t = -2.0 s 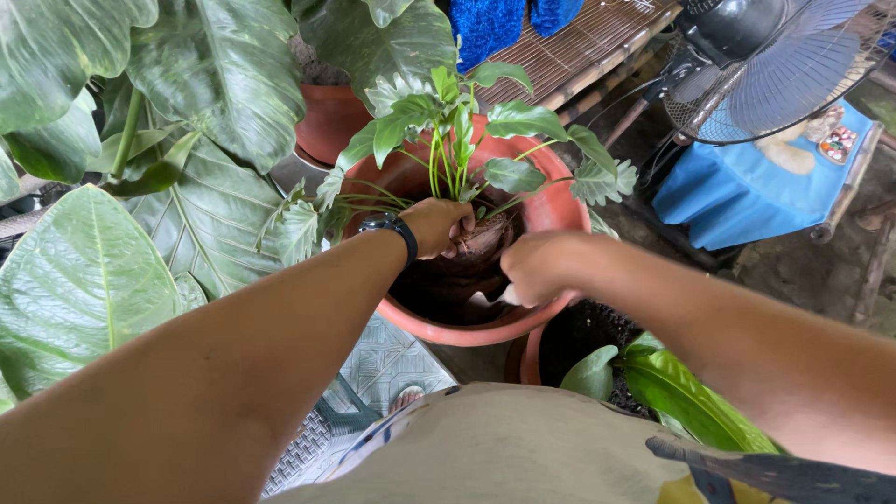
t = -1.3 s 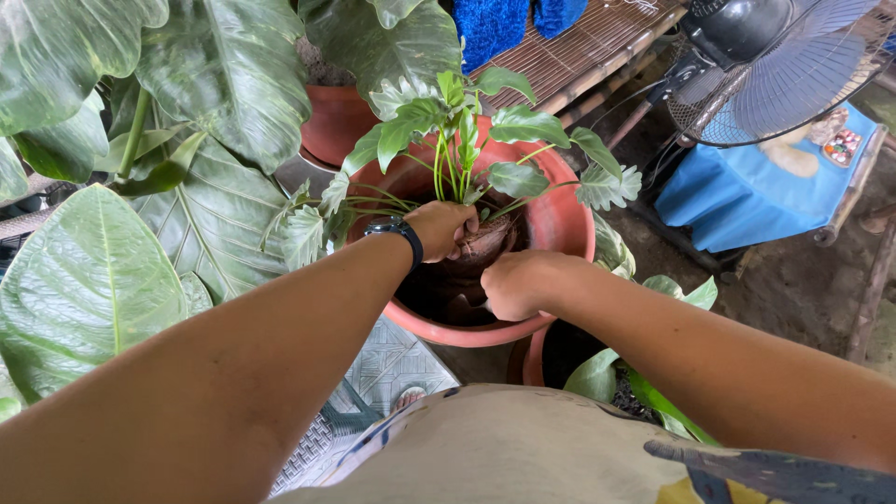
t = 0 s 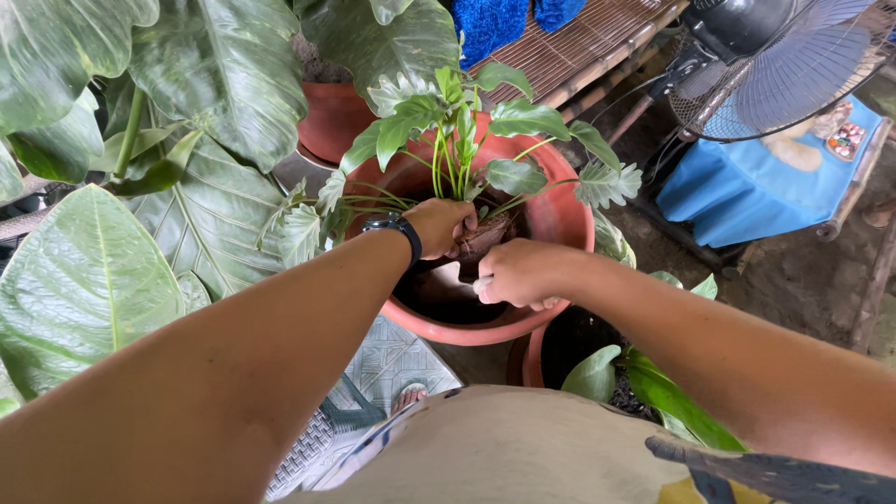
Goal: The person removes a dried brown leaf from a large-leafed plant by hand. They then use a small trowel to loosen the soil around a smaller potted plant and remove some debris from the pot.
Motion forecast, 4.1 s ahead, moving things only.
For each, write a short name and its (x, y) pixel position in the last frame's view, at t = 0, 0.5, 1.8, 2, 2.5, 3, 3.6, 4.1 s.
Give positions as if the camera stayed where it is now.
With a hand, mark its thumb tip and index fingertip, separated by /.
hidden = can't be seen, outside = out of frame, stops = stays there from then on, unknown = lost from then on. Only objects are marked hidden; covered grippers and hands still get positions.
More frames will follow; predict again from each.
small metal trowel with pale handle: (470, 284) (470, 279) (504, 292) (504, 275) (501, 288) (498, 299) (499, 291) (497, 301)
right hand: (487, 297)/(500, 301) (494, 290)/(509, 290) (528, 299)/(544, 296) (533, 273)/(529, 271) (535, 284)/(540, 290) (534, 299)/(538, 302) (539, 285)/(527, 292) (526, 305)/(523, 301)

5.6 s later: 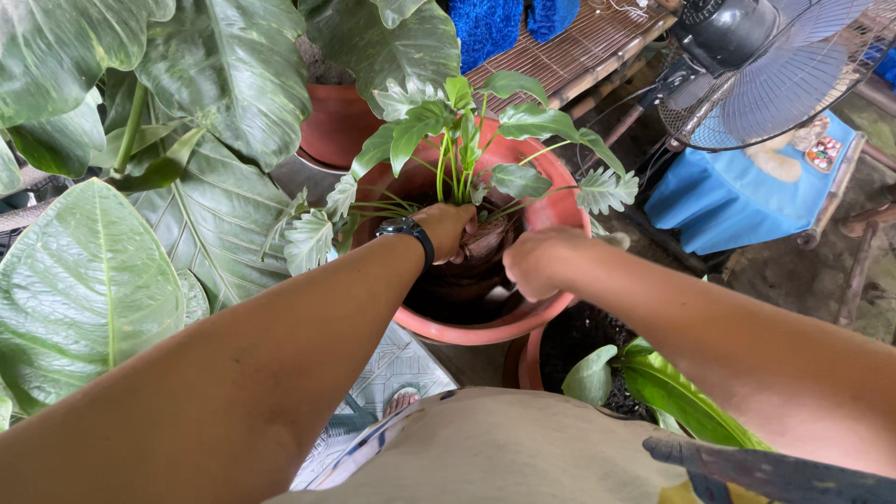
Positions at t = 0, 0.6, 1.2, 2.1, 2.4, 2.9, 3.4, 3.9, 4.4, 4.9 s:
small metal trowel with pale handle: (507, 291) (501, 297) (485, 293) (467, 299) (496, 283) (498, 302) (514, 292) (517, 279) (524, 269) (522, 262)
right hand: (540, 285)/(528, 285) (535, 297)/(533, 297) (509, 306)/(501, 299) (501, 306)/(484, 310) (526, 296)/(530, 294) (532, 307)/(533, 304) (547, 296)/(552, 287) (553, 282)/(528, 271) (562, 269)/(537, 261) (546, 249)/(539, 251)

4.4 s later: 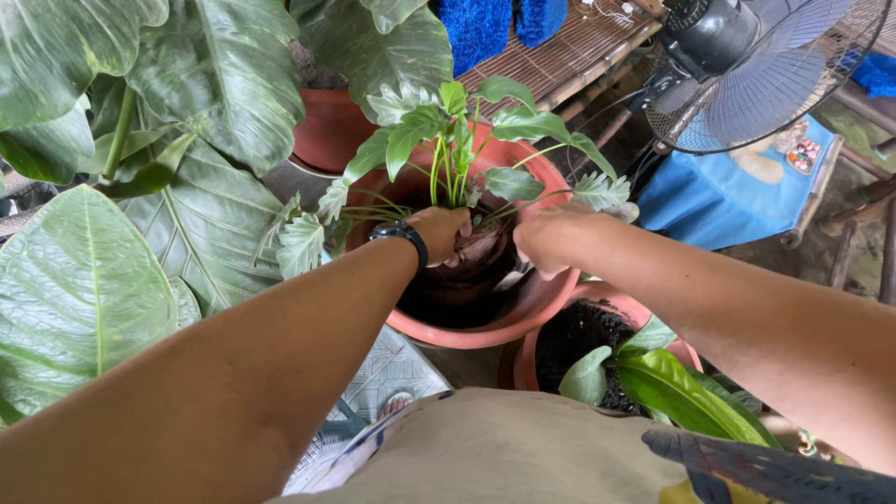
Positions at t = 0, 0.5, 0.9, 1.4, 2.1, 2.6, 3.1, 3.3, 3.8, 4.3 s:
small metal trowel with pale handle: (519, 272) (517, 264) (524, 259) (515, 289) (511, 295) (507, 300) (492, 310) (491, 309) (491, 298) (473, 296)
right hand: (557, 271)/(532, 263) (541, 251)/(534, 253) (565, 265)/(549, 261) (545, 278)/(530, 278) (541, 285)/(514, 286) (537, 296)/(515, 297) (522, 310)/(496, 305) (524, 308)/(517, 306) (511, 311)/(518, 307) (490, 308)/(487, 297)

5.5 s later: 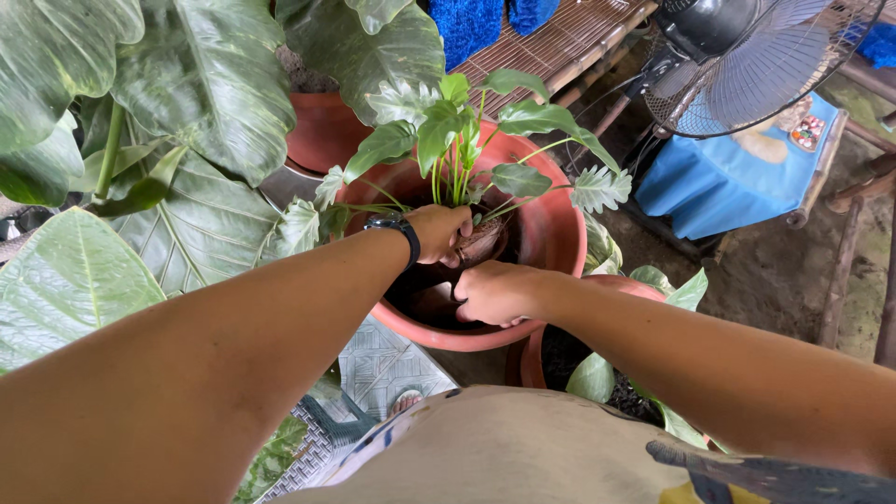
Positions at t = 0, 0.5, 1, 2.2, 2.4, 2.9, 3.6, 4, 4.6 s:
small metal trowel with pale handle: (454, 300) (467, 299) (485, 284) (530, 276) (558, 248) (557, 240) (543, 271) (551, 235) (534, 278)
right hand: (466, 314)/(478, 315) (488, 311)/(506, 308) (504, 294)/(515, 289) (558, 279)/(561, 274) (594, 258)/(581, 257) (593, 253)/(567, 248) (556, 282)/(548, 277) (574, 240)/(557, 247) (549, 285)/(557, 281)

